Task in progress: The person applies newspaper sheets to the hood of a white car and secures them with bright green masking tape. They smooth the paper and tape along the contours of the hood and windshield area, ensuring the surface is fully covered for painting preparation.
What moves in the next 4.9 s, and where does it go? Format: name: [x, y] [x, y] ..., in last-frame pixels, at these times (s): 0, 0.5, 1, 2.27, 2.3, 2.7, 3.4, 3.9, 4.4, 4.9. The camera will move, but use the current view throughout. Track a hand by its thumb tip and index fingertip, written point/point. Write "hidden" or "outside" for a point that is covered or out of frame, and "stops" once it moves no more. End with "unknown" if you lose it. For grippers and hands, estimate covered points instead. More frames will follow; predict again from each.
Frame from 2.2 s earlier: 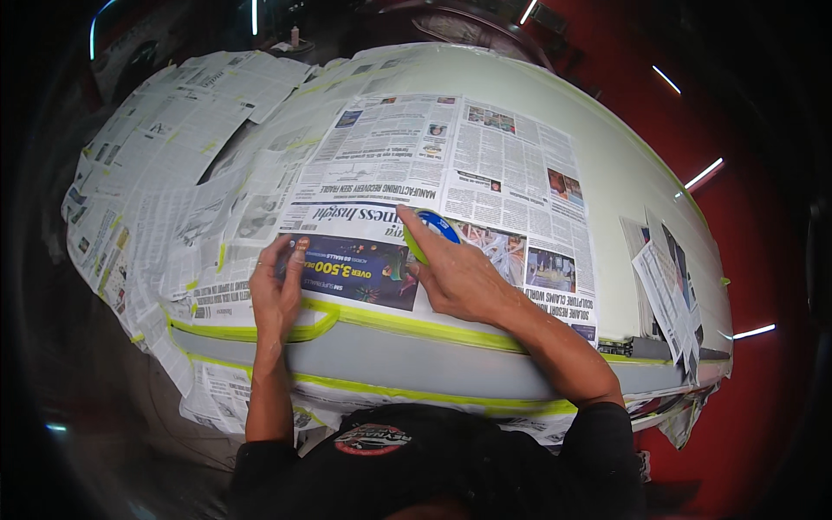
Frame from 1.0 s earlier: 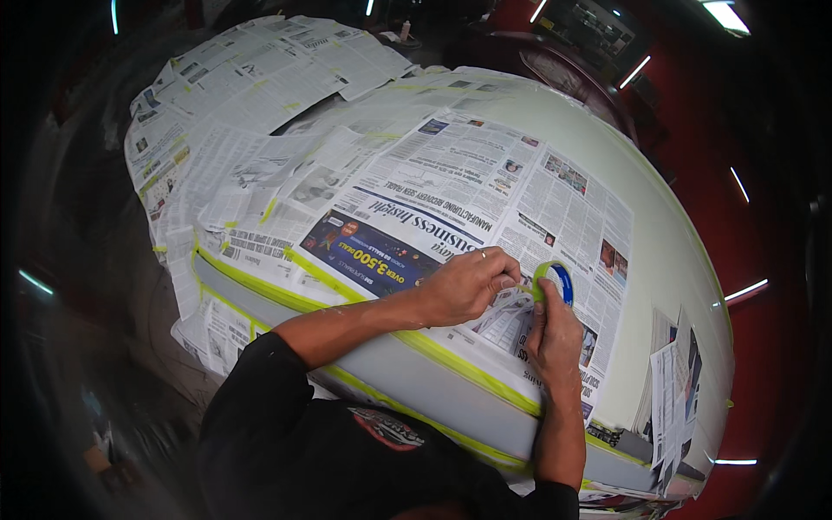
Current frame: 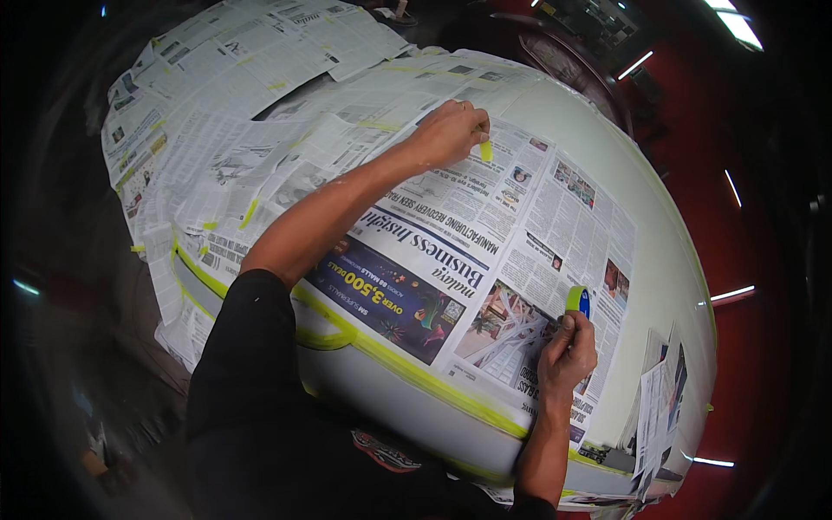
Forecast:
green masking tape roll with blue core: [578, 307] [573, 319] [562, 315] [670, 370] [688, 384] [660, 439] [600, 468] [605, 466] [604, 473] [619, 463]
short piece of green tape: [486, 149] [482, 115] [481, 115] hidden hidden hidden hidden hidden hidden hidden
left hand: [478, 140]/[479, 135] [482, 105]/[483, 107] [481, 109]/[486, 95] [477, 381]/[513, 361] [471, 391]/[509, 374] [508, 409]/[530, 406] [531, 450]/[549, 439] [543, 436]/[595, 396] [408, 338]/[436, 256] [342, 289]/[329, 231]
right hand: [573, 318]/[572, 315] [561, 337]/[562, 332] [552, 336]/[558, 331] [639, 358]/[688, 365] [665, 373]/[705, 383] [660, 434]/[681, 436] [567, 445]/[580, 450] [570, 441]/[587, 445] [571, 442]/[593, 445] [612, 457]/[634, 459]

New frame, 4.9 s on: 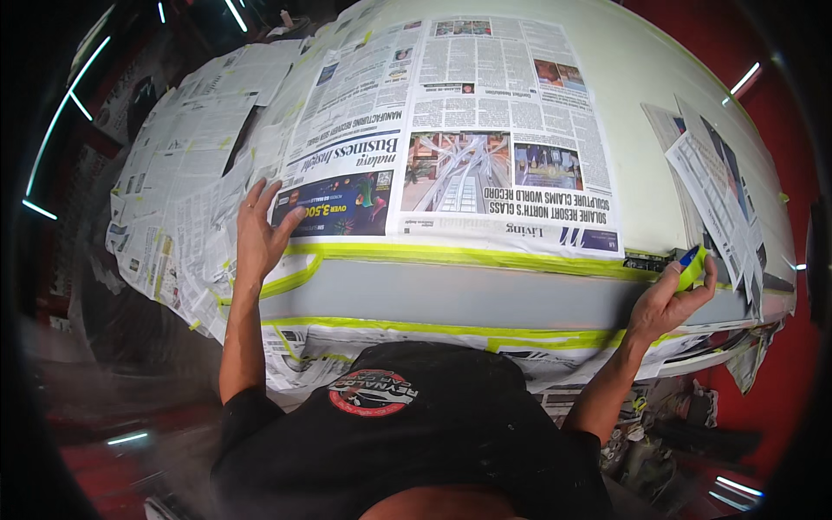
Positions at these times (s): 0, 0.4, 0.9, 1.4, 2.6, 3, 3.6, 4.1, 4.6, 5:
green masking tape roll with blue core: [690, 268] [534, 185] [546, 128] [510, 77] [619, 51] [641, 67] [732, 268] [730, 238] [739, 226] [750, 238]
white "Markets" newspaper sheet: [712, 201] [712, 201] [712, 201] [712, 201] [712, 201] [712, 201] [712, 201] [701, 194] [727, 190] [746, 206]
short piece of green tape: hidden hidden [495, 158] [413, 89] [573, 37] [579, 40] stops
left hand: [306, 217]/[278, 185] [513, 209]/[516, 166] [503, 172]/[500, 163] [412, 113]/[421, 109] [493, 237]/[490, 178] [490, 240]/[489, 179] [469, 211]/[472, 153] [615, 281]/[615, 226] [607, 263]/[605, 217] [608, 268]/[606, 221]
right hand: [677, 263]/[706, 256] [520, 217]/[538, 141] [545, 150]/[536, 134] [486, 93]/[498, 53] [574, 44]/[596, 45] [598, 57]/[618, 50] [702, 238]/[726, 235] [699, 226]/[711, 217] [712, 209]/[730, 201] [731, 210]/[744, 216]

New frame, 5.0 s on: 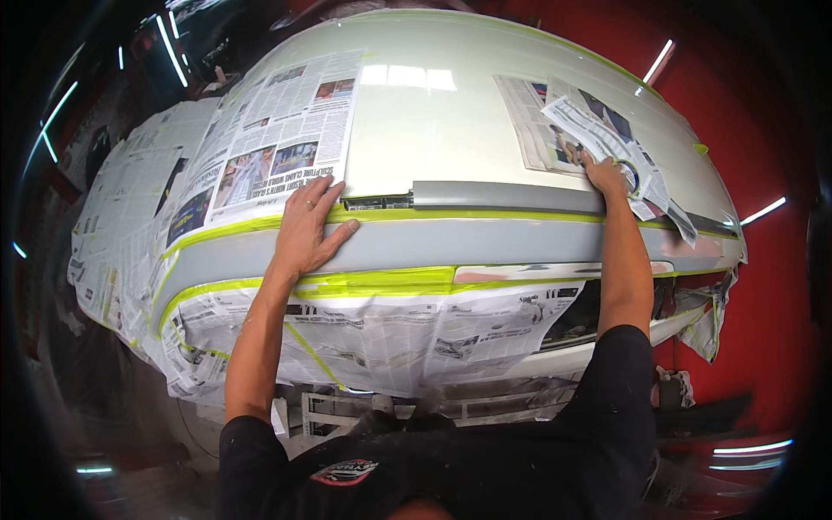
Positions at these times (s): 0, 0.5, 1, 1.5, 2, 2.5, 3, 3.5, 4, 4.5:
green masking tape roll with blue core: [624, 177] [644, 181] [649, 167] [653, 152] [631, 140] [600, 126] [566, 196] [506, 295] [515, 293] hidden
"Portraits / Lao Dynasty" newspaper sheet: hidden hidden hidden hidden hidden [549, 122] [530, 195] [517, 310] [505, 344] [524, 327]
"Helping hands" newspaper sheet with colour photos: hidden hidden hidden hidden hidden [549, 122] [530, 195] [517, 310] [505, 344] [529, 325]
white "Markets" newspaper sheet: [601, 143] [632, 152] [651, 164] [674, 175] [648, 158] [682, 202] stops
left hand: [353, 222]/[340, 183] [326, 216]/[317, 185] [466, 209]/[440, 175] [467, 203]/[440, 171] [491, 205]/[451, 175] [489, 200]/[451, 170] [510, 212]/[478, 186] [498, 286]/[489, 255] [481, 298]/[490, 302] [348, 301]/[346, 287]
right hand: [582, 154]/[613, 159] [606, 162]/[630, 166] [644, 179]/[651, 177] [635, 153]/[639, 140] [617, 136]/[618, 135] [583, 130]/[578, 127] [538, 198]/[529, 194] [501, 274]/[493, 272] [503, 300]/[499, 306] [653, 288]/[645, 281]

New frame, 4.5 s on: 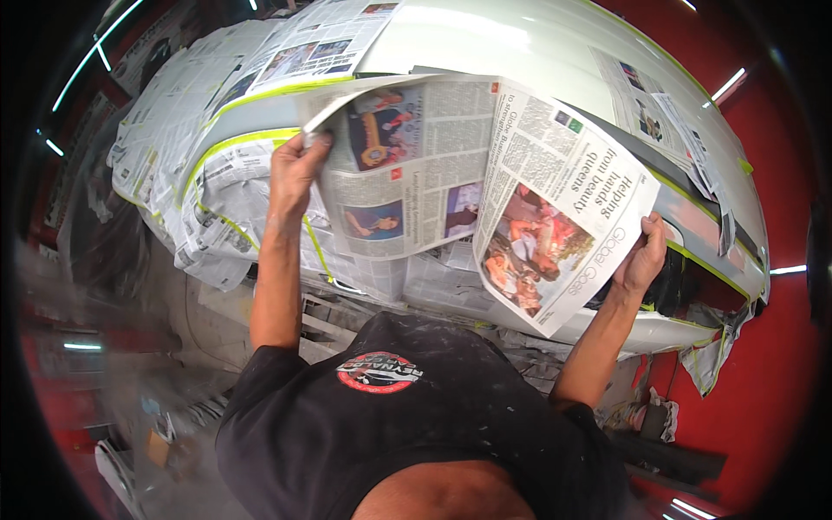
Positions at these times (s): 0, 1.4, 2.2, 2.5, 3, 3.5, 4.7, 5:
green masking tape roll with blue core: hidden [538, 231] [644, 176] [680, 122] [677, 146] [672, 208] hidden hidden
"Portraits / Lao Dynasty" newspaper sheet: [481, 195] [449, 246] [416, 137] [431, 114] [508, 107] [488, 156] [458, 158] [451, 169]
"Helping hands" newspaper sheet with colour photos: [487, 195] [449, 245] [491, 163] [498, 125] [544, 147] [478, 151] [680, 93] [654, 77]
left hand: [330, 135]/[335, 130] [501, 217]/[503, 219] [285, 100]/[281, 105] [406, 81]/[331, 30] [497, 65]/[492, 66] [331, 7]/[330, 11] [319, 118]/[319, 122] [318, 118]/[323, 119]
right hand: [643, 219]/[635, 209] [502, 255]/[494, 232] [615, 158]/[628, 145] [643, 124]/[640, 111] [584, 114]/[636, 87] [654, 187]/[649, 184] [735, 154]/[728, 174] [714, 128]/[721, 142]

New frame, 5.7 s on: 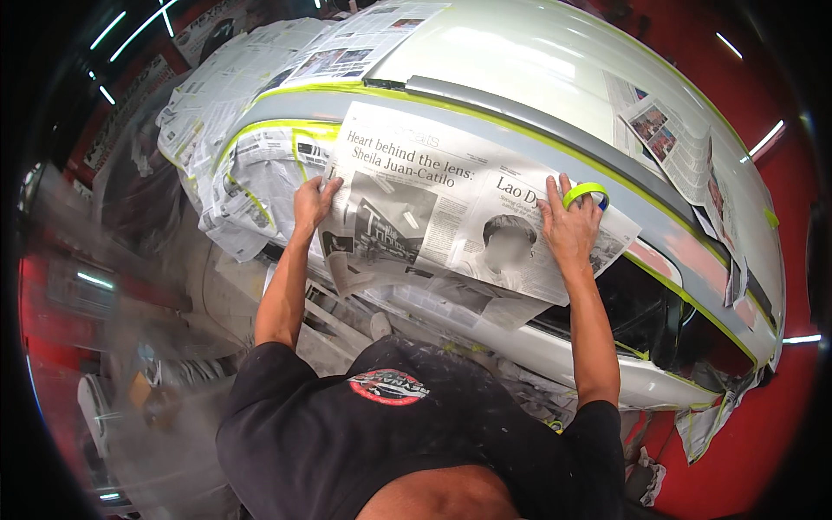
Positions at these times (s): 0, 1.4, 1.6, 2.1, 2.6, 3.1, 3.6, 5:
green masking tape roll with blue core: [585, 199] [513, 197] [516, 194] [527, 175] [543, 164] [542, 164] [544, 164] hidden
long strip of green tape: hidden hidden hidden [460, 145] [436, 119] [434, 117] [433, 118] [479, 141]
left hand: [338, 178]/[330, 184] [508, 186]/[499, 177] [517, 185]/[508, 179] [402, 121]/[401, 123] [351, 106]/[350, 107] [351, 107]/[349, 110] [349, 108]/[336, 107] [404, 138]/[353, 113]
right hand: [544, 202]/[552, 178] [523, 194]/[519, 179] [528, 192]/[523, 177] [526, 184]/[521, 161] [553, 161]/[544, 149] [550, 161]/[543, 148] [558, 156]/[547, 149] [567, 173]/[572, 175]

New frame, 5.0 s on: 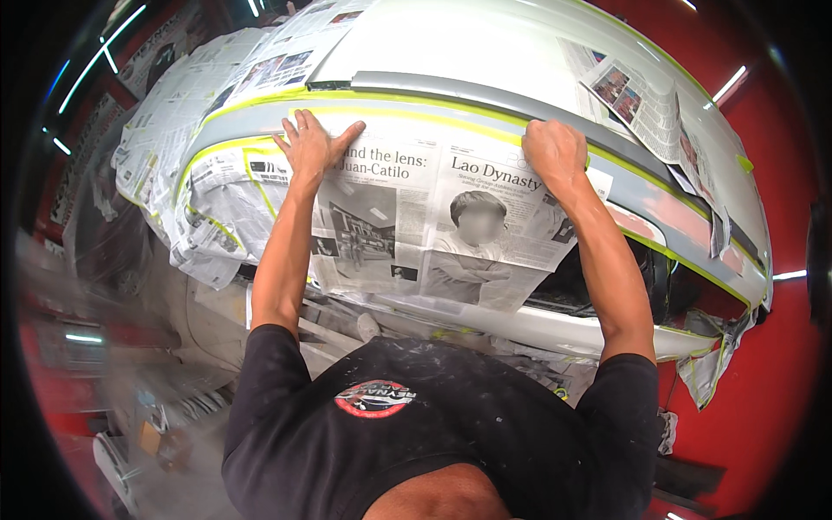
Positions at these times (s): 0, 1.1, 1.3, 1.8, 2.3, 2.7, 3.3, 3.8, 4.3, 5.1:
green masking tape roll with blue core: hidden hidden hidden hidden hidden [679, 196] [670, 346] [490, 251] [498, 213] [597, 148]
"Portraits / Lao Dynasty" newspaper sheet: [432, 214] [441, 218] [441, 214] [429, 215] [438, 222] [470, 198] [602, 106] [427, 48] [408, 53] [414, 53]
long strip of green tape: [435, 120] [474, 130] [477, 128] [471, 130] [461, 129] [431, 123] [459, 110] [398, 117] [381, 123] [397, 98]
left hand: [357, 129]/[301, 112] [530, 181]/[514, 137] [530, 180]/[512, 135] [591, 200]/[589, 165] [616, 179]/[611, 176] [654, 205]/[655, 195] outside [263, 60]/[250, 68] [270, 77]/[267, 73] [271, 99]/[254, 94]
right hand: [534, 139]/[539, 141] [624, 180]/[627, 180] [619, 176]/[625, 178] [623, 178]/[623, 180] [628, 178]/[636, 182] [699, 185]/[692, 182] [666, 318]/[685, 326] [509, 219]/[505, 218] [512, 176]/[510, 181] [559, 122]/[570, 149]

